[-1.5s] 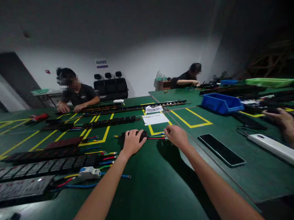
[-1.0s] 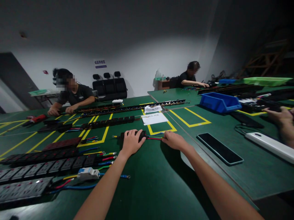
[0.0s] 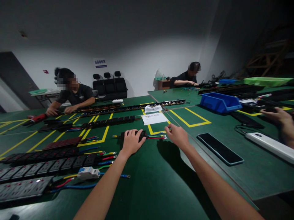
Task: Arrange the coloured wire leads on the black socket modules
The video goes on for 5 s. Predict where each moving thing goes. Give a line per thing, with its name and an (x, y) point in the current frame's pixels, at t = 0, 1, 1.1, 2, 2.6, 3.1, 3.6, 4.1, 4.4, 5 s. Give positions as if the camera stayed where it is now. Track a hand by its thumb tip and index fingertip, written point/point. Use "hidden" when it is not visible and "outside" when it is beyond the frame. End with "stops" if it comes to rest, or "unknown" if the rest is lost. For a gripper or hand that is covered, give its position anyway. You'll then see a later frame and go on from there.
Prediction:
right hand: (166, 128)/(167, 130) (165, 128)/(164, 129) (165, 128)/(164, 129) (167, 129)/(164, 131) (160, 132)/(163, 131) (161, 132)/(161, 131) (165, 129)/(166, 130) (162, 132)/(164, 136) (165, 133)/(163, 134) (168, 132)/(163, 132)

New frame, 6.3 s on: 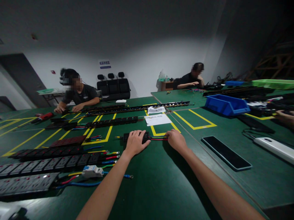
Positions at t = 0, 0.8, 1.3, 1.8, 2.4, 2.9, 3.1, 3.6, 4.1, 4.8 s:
right hand: (170, 135)/(166, 136) (170, 135)/(166, 136) (169, 135)/(166, 136) (165, 136)/(166, 137) (165, 135)/(166, 136) (163, 132)/(162, 131) (162, 132)/(161, 131) (166, 134)/(166, 131) (166, 135)/(168, 138) (171, 126)/(169, 127)

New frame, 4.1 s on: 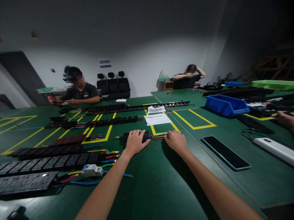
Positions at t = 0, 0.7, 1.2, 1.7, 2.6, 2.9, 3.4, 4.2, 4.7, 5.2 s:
right hand: (166, 135)/(168, 137) (171, 126)/(169, 127) (165, 133)/(164, 132) (161, 135)/(161, 135) (162, 132)/(161, 129) (164, 134)/(166, 131) (164, 134)/(166, 132) (162, 132)/(164, 132) (162, 132)/(164, 133) (167, 125)/(165, 130)

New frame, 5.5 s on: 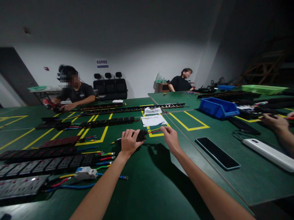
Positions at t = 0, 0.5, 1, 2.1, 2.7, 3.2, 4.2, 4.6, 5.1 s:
right hand: (162, 126)/(160, 130) (162, 127)/(165, 132) (165, 125)/(165, 128) (167, 125)/(165, 127) (159, 128)/(162, 130) (152, 134)/(154, 132) (152, 134)/(153, 135) (151, 133)/(155, 134) (152, 133)/(156, 136)

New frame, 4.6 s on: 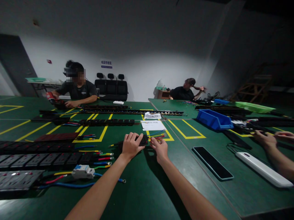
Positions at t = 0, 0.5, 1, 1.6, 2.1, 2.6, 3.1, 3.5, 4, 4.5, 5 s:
short black socket module with coloured wire leads: (133, 142) (133, 142) (133, 142) (133, 143) (133, 143) (133, 141) (131, 141) (130, 141) (130, 141) (129, 141) (123, 140)
left hand: (143, 145)/(142, 135) (143, 145)/(142, 135) (143, 144)/(142, 135) (144, 145)/(143, 136) (144, 144)/(142, 135) (143, 143)/(141, 134) (141, 143)/(140, 133) (141, 143)/(140, 135) (142, 143)/(140, 135) (141, 142)/(139, 136) (134, 140)/(135, 133)
right hand: (152, 137)/(155, 139) (152, 138)/(155, 140) (150, 137)/(154, 138) (150, 138)/(150, 141) (154, 136)/(153, 138) (160, 134)/(158, 137) (161, 134)/(159, 137) (159, 138)/(160, 142) (162, 136)/(162, 141) (155, 139)/(157, 134) (146, 146)/(150, 136)

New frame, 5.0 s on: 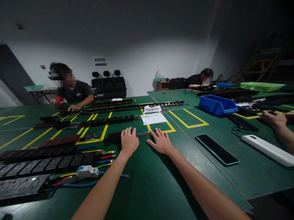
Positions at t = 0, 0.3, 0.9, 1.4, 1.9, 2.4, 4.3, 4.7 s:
left hand: (135, 136)/(135, 129) (136, 136)/(136, 129) (136, 136)/(136, 129) (136, 136)/(136, 131) (136, 136)/(137, 131) (137, 136)/(137, 134) stops
right hand: (148, 140)/(150, 130) (147, 140)/(153, 130) (153, 133)/(156, 127) (151, 122)/(150, 125) (145, 131)/(147, 132) (148, 129)/(149, 129) (150, 129)/(148, 127) (150, 129)/(148, 127)

